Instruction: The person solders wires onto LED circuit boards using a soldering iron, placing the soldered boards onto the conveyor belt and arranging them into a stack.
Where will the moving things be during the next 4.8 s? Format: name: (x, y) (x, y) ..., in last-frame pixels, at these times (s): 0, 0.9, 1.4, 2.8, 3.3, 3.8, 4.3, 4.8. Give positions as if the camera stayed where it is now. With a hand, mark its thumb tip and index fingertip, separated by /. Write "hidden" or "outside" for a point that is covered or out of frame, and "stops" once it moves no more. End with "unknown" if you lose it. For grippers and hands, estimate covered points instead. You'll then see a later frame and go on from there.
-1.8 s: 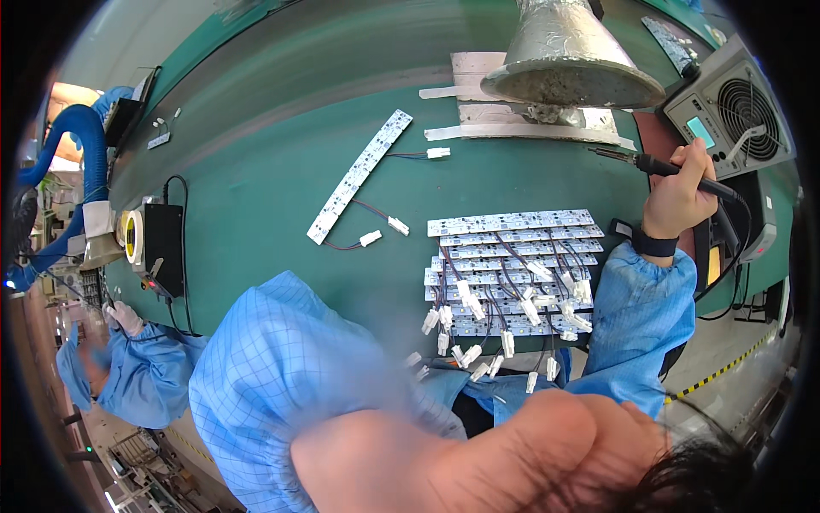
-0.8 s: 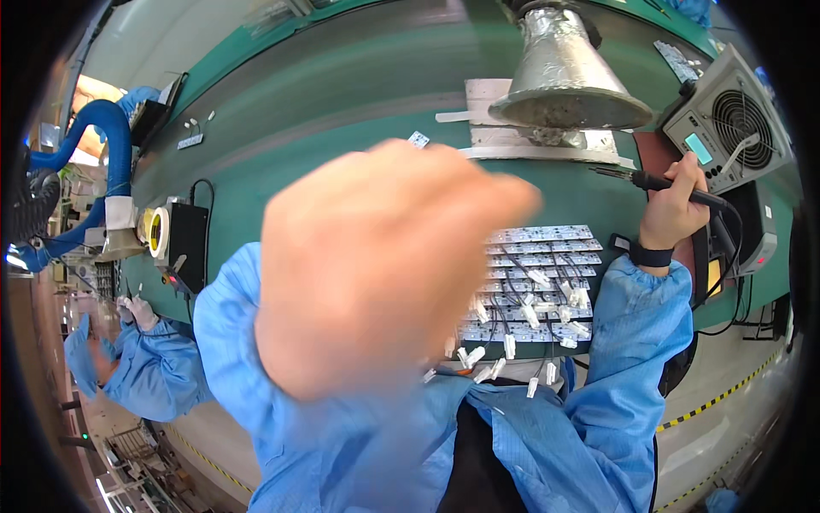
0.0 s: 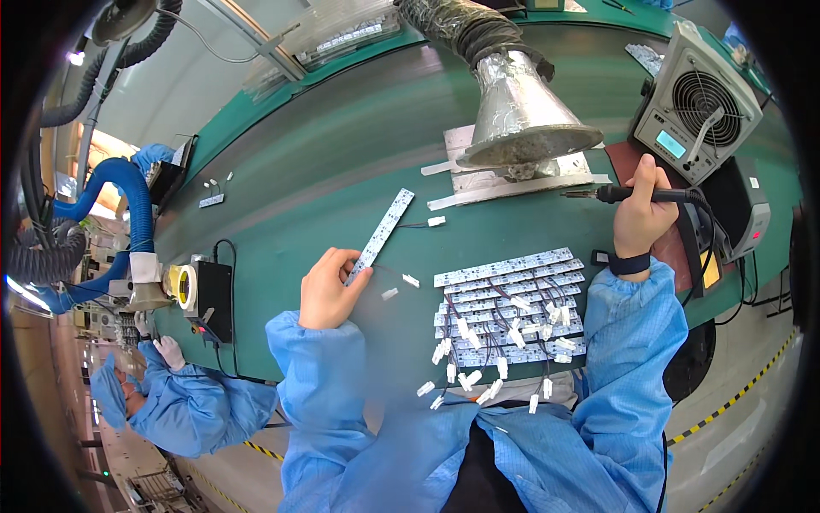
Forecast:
black soldering iron: (629, 194) (629, 193) (646, 195) (552, 262) (552, 262) (597, 236) (595, 228) (592, 225)
LED strip board with wires: (378, 239) (380, 206) stops
LED strip board with wires: (505, 267) (504, 264) (501, 219) (505, 230) stops
left hand: (367, 272)/(358, 259) (469, 289)/(463, 263) (475, 248)/(474, 234) (481, 263)/(485, 233) stops
right hand: (647, 157)/(631, 185) (649, 155)/(633, 183) (672, 161)/(654, 185) (564, 233)/(567, 257) (563, 233)/(565, 258) (616, 201)/(605, 233) (608, 188)/(602, 223) (605, 185)/(601, 222)

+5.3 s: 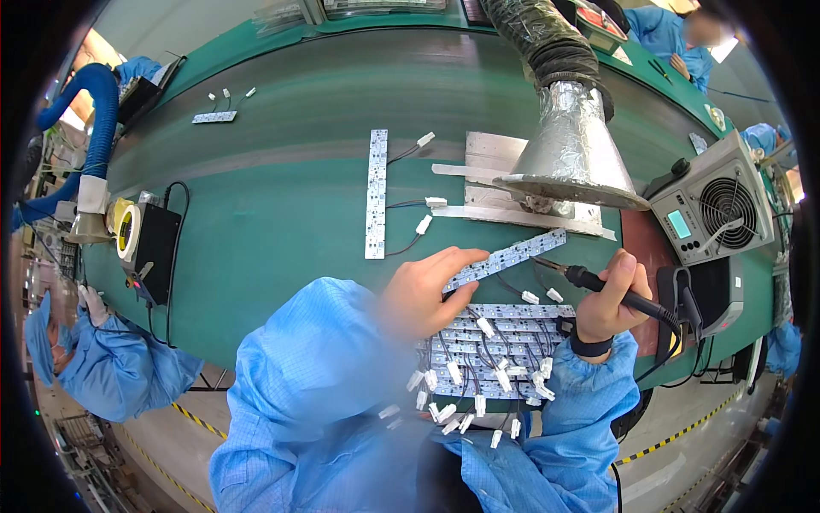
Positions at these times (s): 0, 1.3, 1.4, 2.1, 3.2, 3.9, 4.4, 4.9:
black soldering iron: (602, 286) (631, 270) (630, 269) (628, 269) (632, 271) (637, 266) stops
LED strip board with wires: (505, 259) (504, 259) (504, 259) (503, 259) (506, 259) (424, 255) (355, 188) (349, 180)
left hand: (472, 286)/(482, 257) (470, 288)/(479, 258) (470, 288)/(478, 258) (467, 287)/(475, 258) (467, 287)/(475, 258) (376, 291)/(382, 265) (354, 225)/(336, 199) (346, 206)/(336, 179)
right hand: (627, 254)/(607, 284) (654, 242)/(632, 260) (654, 242)/(632, 260) (650, 239)/(627, 263) (655, 241)/(630, 264) (660, 238)/(636, 257) stops

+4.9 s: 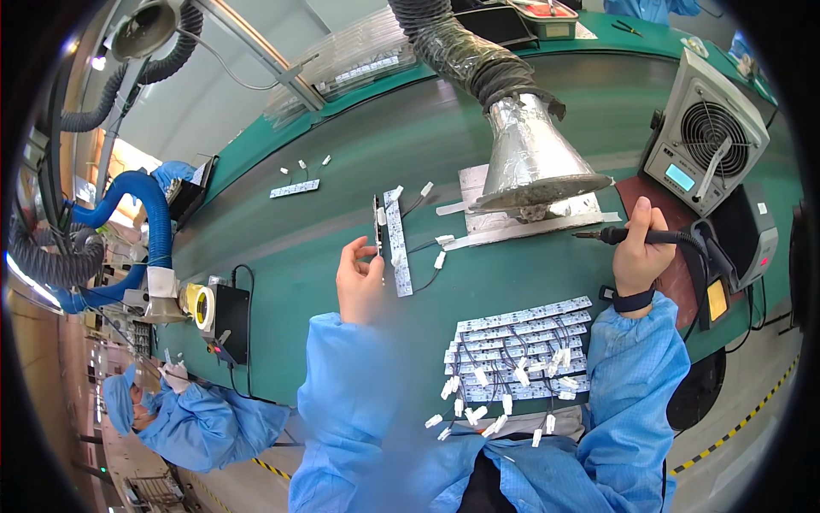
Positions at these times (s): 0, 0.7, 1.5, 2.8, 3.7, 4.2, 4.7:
LED strip board with wires: (295, 189) (295, 189) (295, 189) (295, 189) (295, 189) (295, 189) (341, 168)
left hand: (380, 260)/(367, 240) (397, 264)/(385, 246) (397, 264)/(384, 245) unknown

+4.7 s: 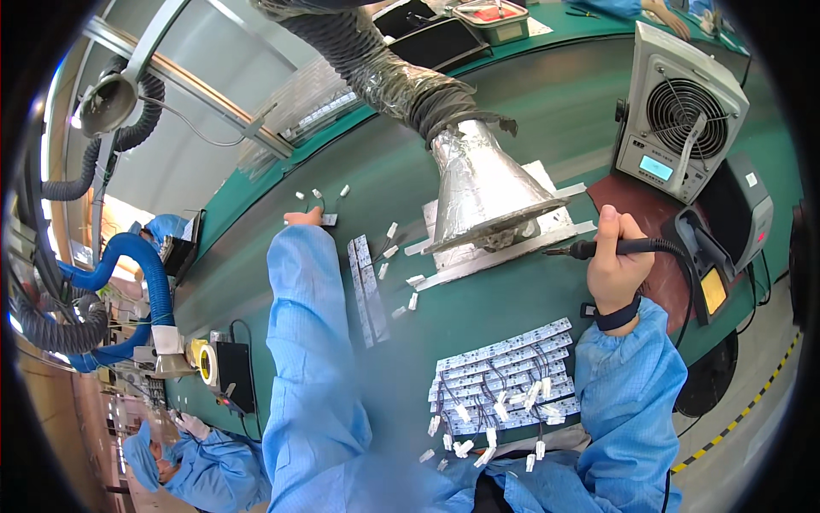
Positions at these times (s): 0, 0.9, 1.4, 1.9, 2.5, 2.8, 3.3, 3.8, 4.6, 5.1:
black soldering iron: (602, 248) (600, 245) (600, 244) (613, 242) (557, 331) (527, 340) hidden hidden (571, 297) (567, 295)
LED strip board with wires: (310, 219) (349, 295) stops
LED strip board with wires: (504, 346) (504, 346) (504, 346) (512, 327) (498, 298) stops
left hand: (318, 207)/(290, 218) (358, 303)/(346, 290) (409, 342)/(412, 328) (467, 355)/(473, 343) (468, 334)/(473, 308) stops
right hand: (606, 207)/(606, 246) (603, 205)/(603, 244) (602, 205)/(603, 244) (619, 200)/(613, 238) (567, 300)/(568, 319) (526, 320)/(545, 332) unknown

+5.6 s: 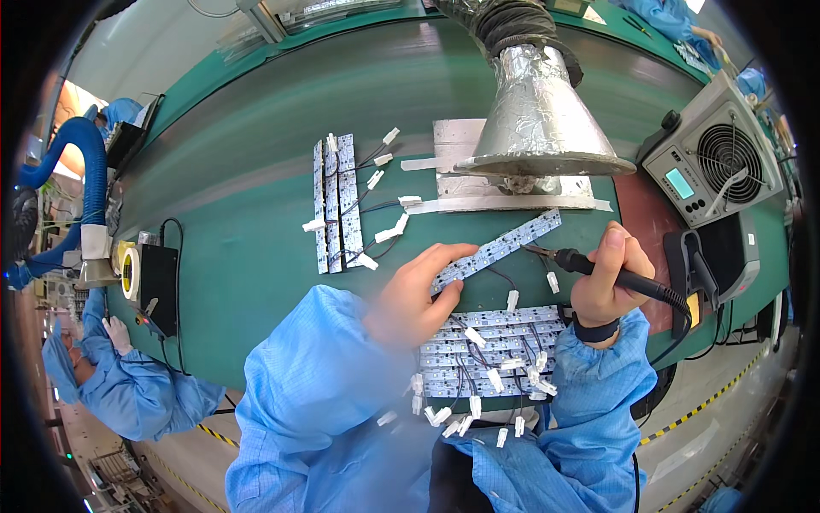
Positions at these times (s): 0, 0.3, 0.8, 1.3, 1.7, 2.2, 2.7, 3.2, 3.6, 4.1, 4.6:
black soldering iron: (593, 267) (596, 267) (633, 245) (630, 243) (628, 243) (627, 242) (641, 239) (641, 237) (634, 235) stops
LED strip board with wires: (497, 249) (497, 248) (498, 250) (501, 247) (499, 247) (499, 246) (499, 244) (372, 254) (298, 207) (310, 212) (307, 212)
left hand: (457, 285)/(470, 251) (457, 285)/(470, 251) (457, 286)/(468, 253) (452, 285)/(459, 253) (451, 286)/(459, 255) (451, 286)/(456, 254) (450, 283)/(454, 251) (332, 306)/(321, 268) (299, 247)/(288, 224) (322, 265)/(302, 236) (452, 319)/(453, 288)
right hand: (611, 232)/(595, 228) (615, 231)/(598, 235) (656, 209)/(634, 236) (646, 205)/(627, 238) (641, 204)/(625, 238) (640, 204)/(624, 239) (657, 203)/(637, 233) (664, 201)/(641, 233) (656, 201)/(634, 232) (652, 200)/(632, 233) (649, 199)/(630, 231)

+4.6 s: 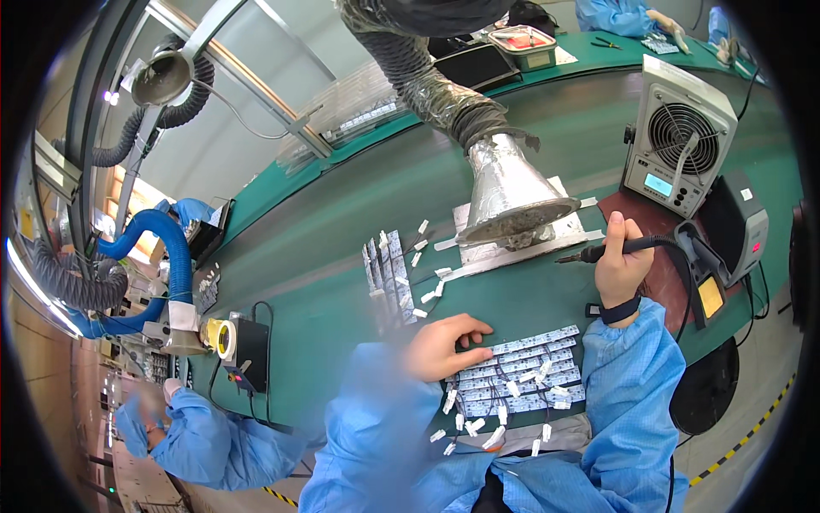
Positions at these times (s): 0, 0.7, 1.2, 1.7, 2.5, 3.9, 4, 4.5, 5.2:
black soldering iron: (612, 249) (612, 261) (541, 325) (537, 329) (536, 330) (572, 293) (573, 293) (572, 293) (608, 266)
LED strip board with wires: (518, 345) (506, 294) stops
left hand: (486, 354)/(486, 331) (482, 326)/(485, 299) stops
right hand: (615, 214)/(613, 247) (620, 223)/(609, 253) (528, 301)/(554, 321) (521, 306)/(546, 322) (515, 307)/(541, 324) (562, 260)/(580, 290) (562, 260)/(580, 290) (561, 261)/(577, 290) (611, 229)/(609, 259)

